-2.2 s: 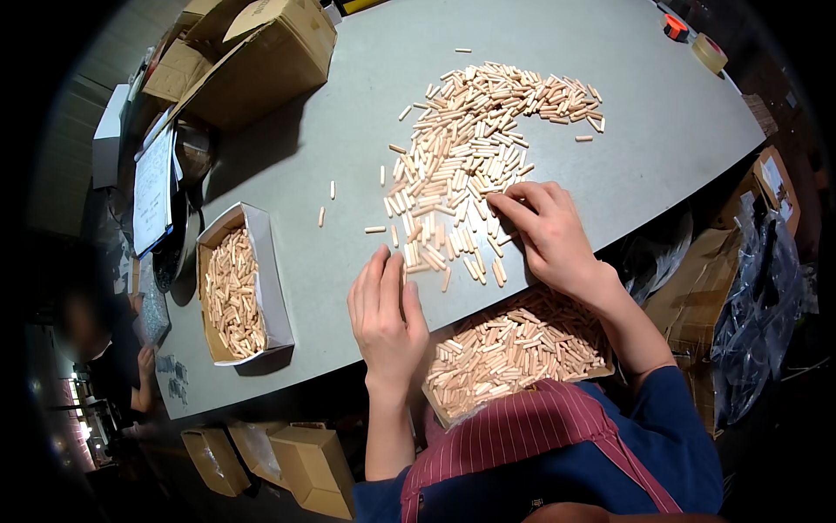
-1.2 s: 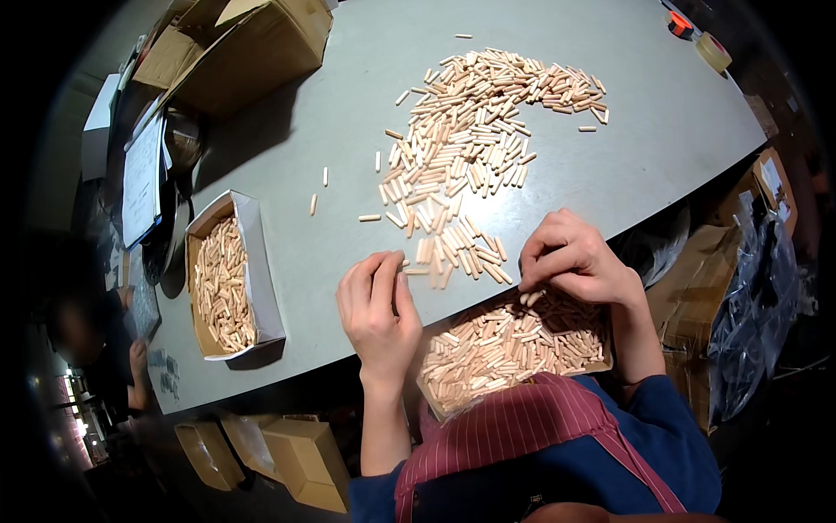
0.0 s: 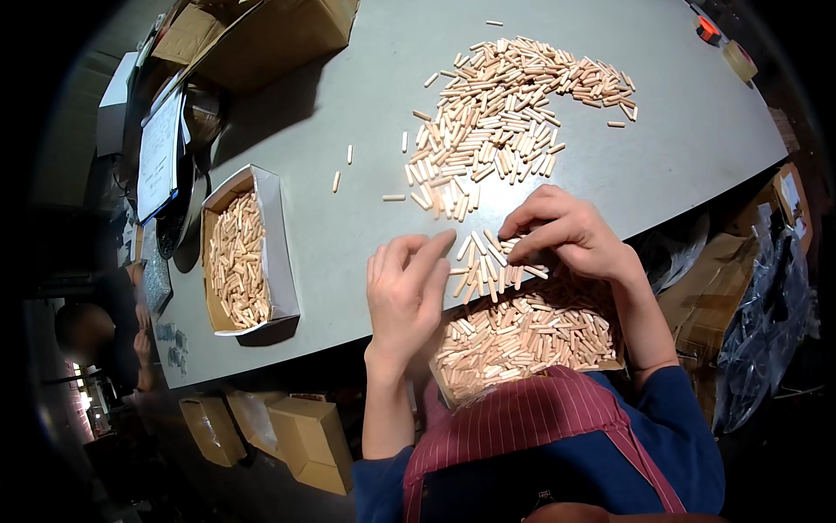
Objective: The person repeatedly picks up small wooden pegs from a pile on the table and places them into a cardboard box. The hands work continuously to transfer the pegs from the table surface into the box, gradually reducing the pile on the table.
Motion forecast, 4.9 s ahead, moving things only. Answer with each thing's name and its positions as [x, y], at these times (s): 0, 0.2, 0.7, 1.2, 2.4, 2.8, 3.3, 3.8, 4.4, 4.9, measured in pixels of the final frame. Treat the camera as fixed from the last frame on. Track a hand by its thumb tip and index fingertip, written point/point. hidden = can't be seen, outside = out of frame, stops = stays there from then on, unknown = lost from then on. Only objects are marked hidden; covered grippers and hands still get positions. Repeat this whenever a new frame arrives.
bunch of wooden pegs: [494, 265] [497, 264] [497, 263] [509, 318] hidden hidden hidden hidden hidden hidden
bunch of wooden pegs: hidden hidden hidden [478, 168] [478, 168] [478, 168] [478, 168] [474, 170] [479, 169] [483, 218]
left hand: [442, 265]/[448, 236] [469, 270]/[458, 230] [442, 260]/[459, 230] [484, 320]/[504, 306] [439, 186]/[406, 147] [437, 189]/[407, 152] [469, 234]/[462, 214] [246, 253]/[234, 236] [499, 216]/[440, 146] [485, 269]/[425, 207]
right hand: [554, 246]/[509, 249] [550, 229]/[522, 228] [548, 223]/[521, 210] [561, 289]/[538, 296] [554, 193]/[544, 188] [536, 160]/[535, 156] [518, 226]/[511, 209] [506, 257]/[496, 195] [495, 194]/[498, 130] [504, 261]/[505, 181]

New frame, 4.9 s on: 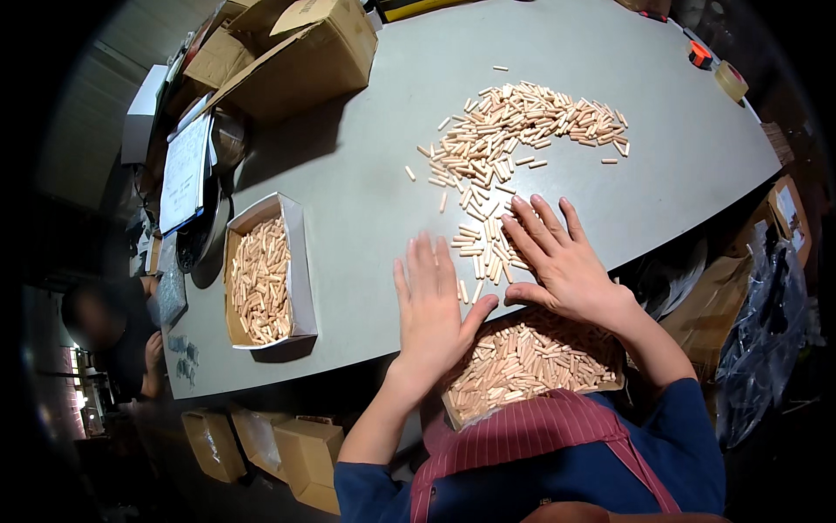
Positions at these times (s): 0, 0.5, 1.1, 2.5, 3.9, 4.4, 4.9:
bunch of wooden pegs: [489, 251] [473, 255] [485, 249] [480, 256] [461, 266] [493, 272] [478, 290]
left hand: [490, 298]/[437, 241] [480, 300]/[413, 246] [458, 287]/[389, 219] [433, 268]/[413, 228] [431, 268]/[424, 226] [493, 307]/[473, 237] [392, 265]/[418, 250]
right hand: [508, 290]/[509, 217] [495, 301]/[484, 233] [560, 209]/[561, 167] [545, 256]/[525, 233] [569, 201]/[530, 215] [548, 223]/[514, 208] [575, 231]/[518, 249]

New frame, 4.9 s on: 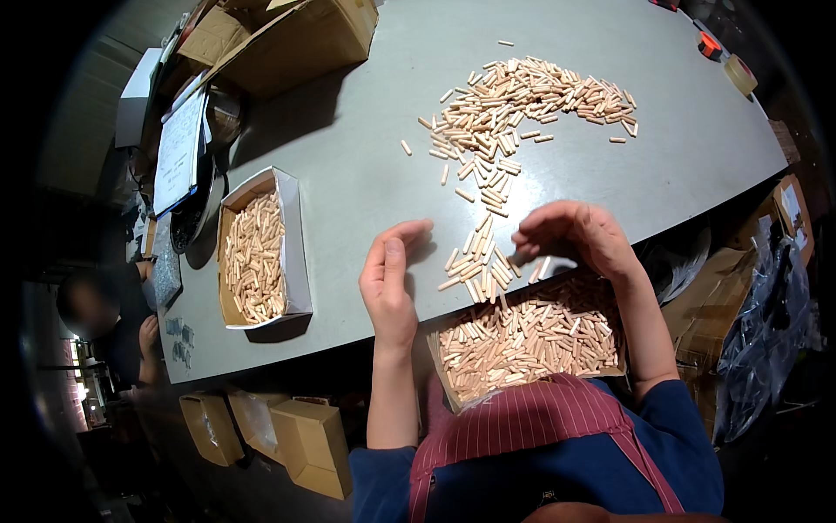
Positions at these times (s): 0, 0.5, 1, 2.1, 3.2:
bunch of wooden pegs: [481, 267] [500, 276] [484, 278] hidden hidden
left hand: [391, 240]/[418, 224] [482, 275]/[492, 232] [436, 250]/[444, 205] [541, 172]/[523, 112] [470, 270]/[415, 195]
right hand: [583, 207]/[523, 225] [566, 204]/[516, 196] [534, 288]/[494, 228] [605, 158]/[573, 144] [504, 272]/[498, 196]

